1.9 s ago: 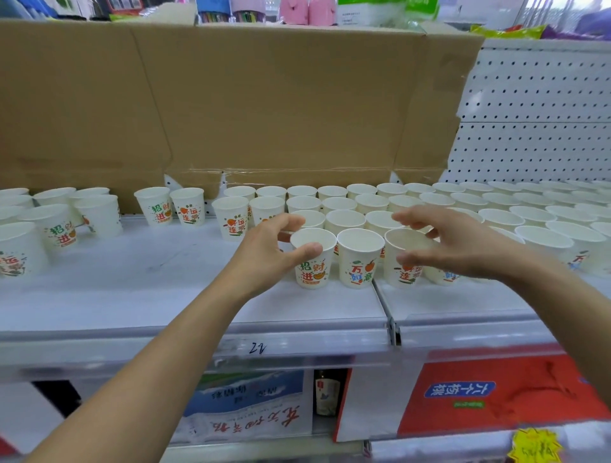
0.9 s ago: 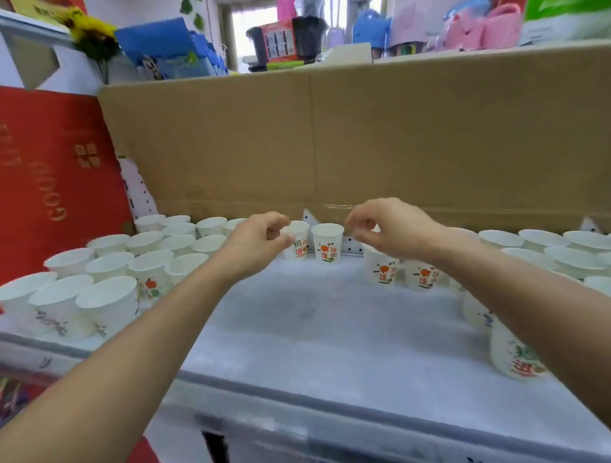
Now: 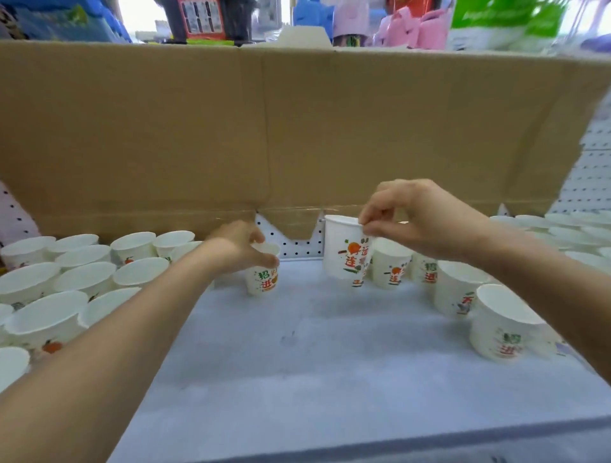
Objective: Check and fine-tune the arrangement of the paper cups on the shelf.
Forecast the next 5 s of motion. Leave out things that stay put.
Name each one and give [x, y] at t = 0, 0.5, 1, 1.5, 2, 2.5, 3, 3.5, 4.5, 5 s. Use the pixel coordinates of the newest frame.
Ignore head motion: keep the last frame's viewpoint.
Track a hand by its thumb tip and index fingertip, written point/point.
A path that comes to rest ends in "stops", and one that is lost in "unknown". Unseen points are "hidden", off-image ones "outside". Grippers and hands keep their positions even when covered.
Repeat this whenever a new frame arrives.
paper cup with green and red characters: [263, 269] [361, 299] [370, 290] [371, 292] [369, 287] stops
paper cup with orange fruit and red characters: [347, 248] [412, 290] [414, 289] [416, 290] [416, 282] stops
paper cup with orange fruit and red characters: [10, 369] [10, 369] [10, 369] [10, 369] [44, 377] [77, 386] [361, 341] [388, 336] [395, 330] [388, 336]
paper cup with orange fruit and red characters: [107, 306] [107, 306] [107, 306] [107, 306] [107, 306] [154, 328] [428, 335] [438, 325] [449, 325] hidden
left hand: [278, 263]/[262, 241] [395, 297]/[358, 255] [388, 284]/[372, 255] [389, 287]/[385, 268] [104, 380]/[93, 343] [29, 404]/[39, 391] [360, 341]/[367, 326] [393, 332]/[397, 300] [403, 320]/[398, 306] [150, 269]/[147, 251]
right hand: [362, 231]/[360, 231] [428, 276]/[425, 282] [429, 277]/[423, 281] [425, 276]/[417, 269] [208, 337]/[193, 322] [142, 333]/[148, 334] [461, 336]/[457, 332] [479, 334]/[476, 331] [481, 318]/[466, 312] [220, 270]/[207, 254]

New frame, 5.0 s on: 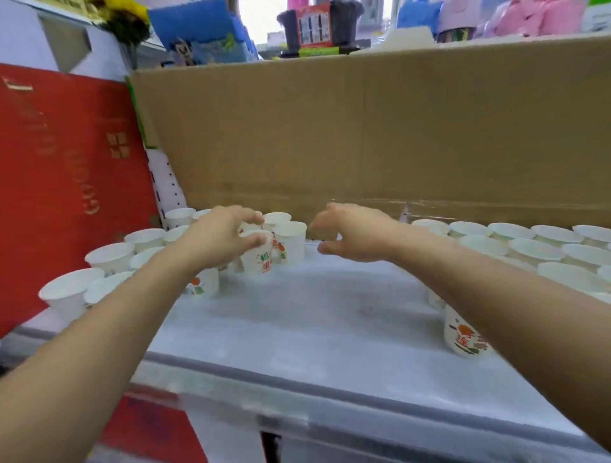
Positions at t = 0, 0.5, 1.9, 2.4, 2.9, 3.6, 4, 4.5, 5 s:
paper cup with green and red characters: [257, 252] [275, 248] [356, 233] [357, 227] stops
paper cup with red and blue characters: [290, 242] [307, 224] [389, 234] [386, 227] stops
paper cup with red and blue characters: [249, 223] [249, 223] [249, 223] [255, 226] [261, 230] [317, 263] [343, 261] [354, 258] [356, 255]
paper cup with green and red characters: [277, 219] [277, 219] [277, 219] [277, 219] [282, 232] [361, 268] [388, 263] [394, 260] [396, 258]
left hand: [267, 235]/[265, 222] [270, 240]/[273, 238] [364, 240]/[358, 226] [306, 213]/[303, 198] [265, 228]/[260, 226] [321, 273]/[335, 228] [347, 263]/[351, 225] [373, 248]/[352, 223] [368, 254]/[358, 224]
right hand: [318, 243]/[308, 230] [307, 222]/[315, 224] [400, 225]/[399, 227] [340, 216]/[331, 198] [286, 225]/[289, 225] [361, 279]/[347, 228] [387, 269]/[373, 219] [387, 255]/[381, 217] [390, 253]/[387, 218]

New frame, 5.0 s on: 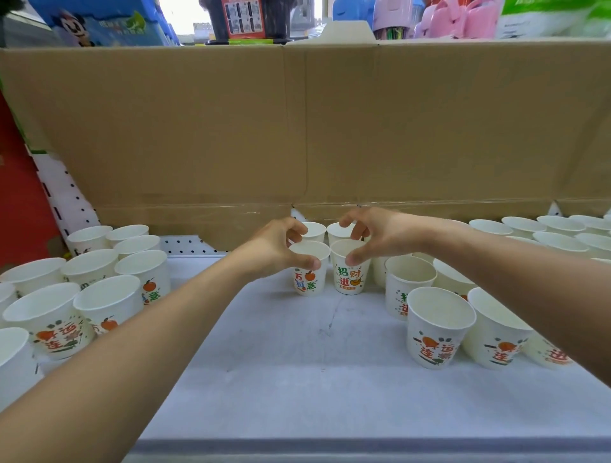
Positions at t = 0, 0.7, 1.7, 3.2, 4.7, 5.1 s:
paper cup with green and red characters: [350, 266] [349, 253] stops
paper cup with orange fruit and red characters: [15, 363] [15, 363] [16, 374] [311, 295] [314, 283] [314, 283]
paper cup with red and blue characters: [110, 304] [110, 304] [124, 322] [360, 292] hidden [358, 282]
paper cup with red and blue characters: hidden hidden outside hidden outside [106, 348]
paper cup with orange fruit and red characters: [50, 320] [50, 320] [50, 320] [50, 320] [42, 321] [209, 351]
left hand: [321, 265]/[308, 231] [317, 239]/[301, 222] [39, 371]/[28, 370] [323, 292]/[302, 263] outside [121, 360]/[107, 290]
right hand: [343, 262]/[338, 224] [331, 247]/[330, 222] [126, 312]/[133, 311] [373, 279]/[369, 282] [15, 320]/[65, 269] [178, 351]/[218, 291]

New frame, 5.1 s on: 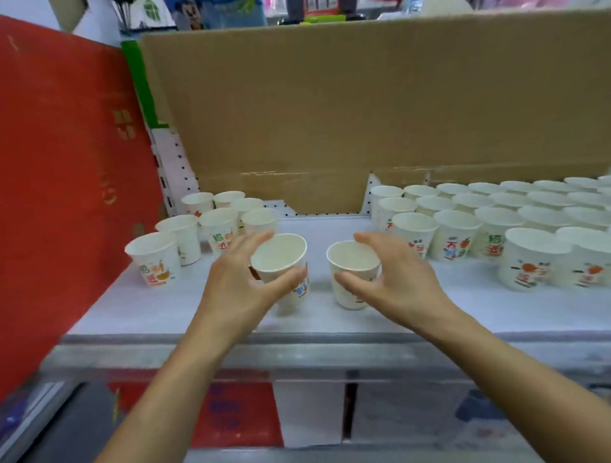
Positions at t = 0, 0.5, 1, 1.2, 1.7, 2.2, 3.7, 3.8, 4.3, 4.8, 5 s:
paper cup with red and blue characters: [283, 268] [414, 271] [425, 268] [428, 265] [423, 263] [426, 263] [432, 265] stops
paper cup with orange fruit and red characters: [352, 274] [470, 271] [474, 266] [484, 265] [480, 264] [478, 262] [478, 271] stops
paper cup with green and red characters: [220, 229] [220, 229] [220, 229] [220, 229] [220, 229] [220, 229] [270, 224] [292, 215] [313, 203] [313, 202] [311, 197]
paper cup with red and blue characters: [261, 221] [261, 221] [261, 221] [261, 221] [261, 221] [261, 221] [306, 207] [326, 201] [342, 199] [341, 196] [341, 192]
left hand: [309, 271]/[277, 225] [446, 274]/[424, 231] [428, 264]/[432, 262] [443, 262]/[438, 237] [446, 251]/[419, 224] [452, 251]/[424, 223] [268, 217]/[272, 217] [287, 210]/[289, 212] [305, 198]/[309, 202] [308, 191]/[312, 183] [250, 174]/[253, 172]
right hand: [337, 270]/[353, 230] [467, 262]/[468, 222] [477, 259]/[473, 260] [495, 255]/[477, 236] [479, 253]/[470, 214] [478, 246]/[470, 216] [315, 195]/[319, 200] [334, 190]/[337, 196] [349, 192]/[348, 196] [333, 194]/[334, 186] [301, 185]/[302, 186]

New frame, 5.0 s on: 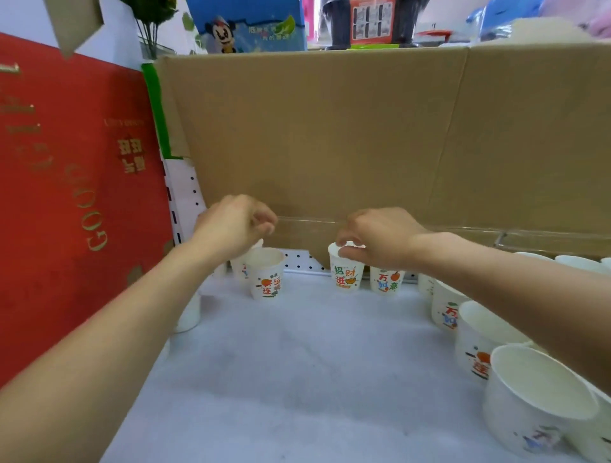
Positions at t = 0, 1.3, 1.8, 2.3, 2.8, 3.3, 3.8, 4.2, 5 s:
paper cup with red and blue characters: [244, 263] [353, 303] [360, 296] [360, 283] stops
paper cup with orange fruit and red characters: [265, 273] [402, 306] [404, 301] [405, 285] stops
paper cup with green and red characters: [134, 324] [134, 324] [134, 324] [134, 324] [141, 326] [235, 337] [322, 366] [349, 356] [365, 335]
paper cup with green and red characters: [188, 311] [188, 311] [188, 311] [188, 311] [173, 302] [312, 327] [411, 383] [417, 368] [427, 345]
left hand: [273, 224]/[277, 221] [343, 293]/[352, 290] [348, 285]/[360, 282] [350, 278]/[346, 247] [163, 338]/[120, 277] [245, 342]/[228, 282] [371, 378]/[338, 290] [381, 355]/[359, 295] [383, 325]/[358, 278]
right hand: [336, 245]/[336, 244] [412, 290]/[416, 293] [417, 285]/[414, 286] [378, 283]/[382, 271] [197, 293]/[171, 276] [330, 325]/[322, 326] [414, 401]/[398, 316] [411, 362]/[406, 322] [434, 333]/[431, 333]

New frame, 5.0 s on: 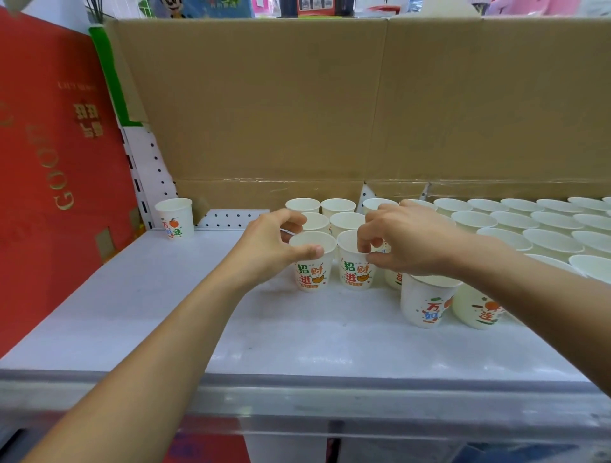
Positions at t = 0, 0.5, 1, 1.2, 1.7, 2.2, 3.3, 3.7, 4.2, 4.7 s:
paper cup with red and blue characters: [429, 300] [429, 300] [429, 300] [429, 300] [430, 293] [445, 300] [445, 300] [445, 294] [437, 293] [437, 293]
paper cup with orange fruit and red characters: [480, 306] [480, 306] [480, 306] [480, 306] [480, 306] [480, 306] [480, 306] [488, 291] [497, 292] [494, 293]
paper cup with green and red characters: [357, 259] [363, 247] stops
paper cup with red and blue characters: [176, 219] [194, 220] [219, 221] [346, 278] [381, 287] [384, 293] [406, 296] [400, 292] [393, 288] [383, 290]
left hand: [324, 248]/[306, 218] [209, 198]/[202, 183] [207, 203]/[221, 198] [341, 264]/[352, 262] [389, 284]/[396, 270] [358, 285]/[375, 278] [458, 298]/[435, 249] [453, 294]/[444, 281] [434, 307]/[386, 233] [404, 297]/[379, 228]
right hand: [363, 250]/[361, 251] [339, 244]/[326, 223] [380, 221]/[368, 212] [416, 241]/[405, 243] [431, 280]/[414, 273] [405, 286]/[391, 284] [534, 272]/[511, 255] [510, 295]/[499, 280] [528, 299]/[517, 267] [502, 294]/[494, 291]

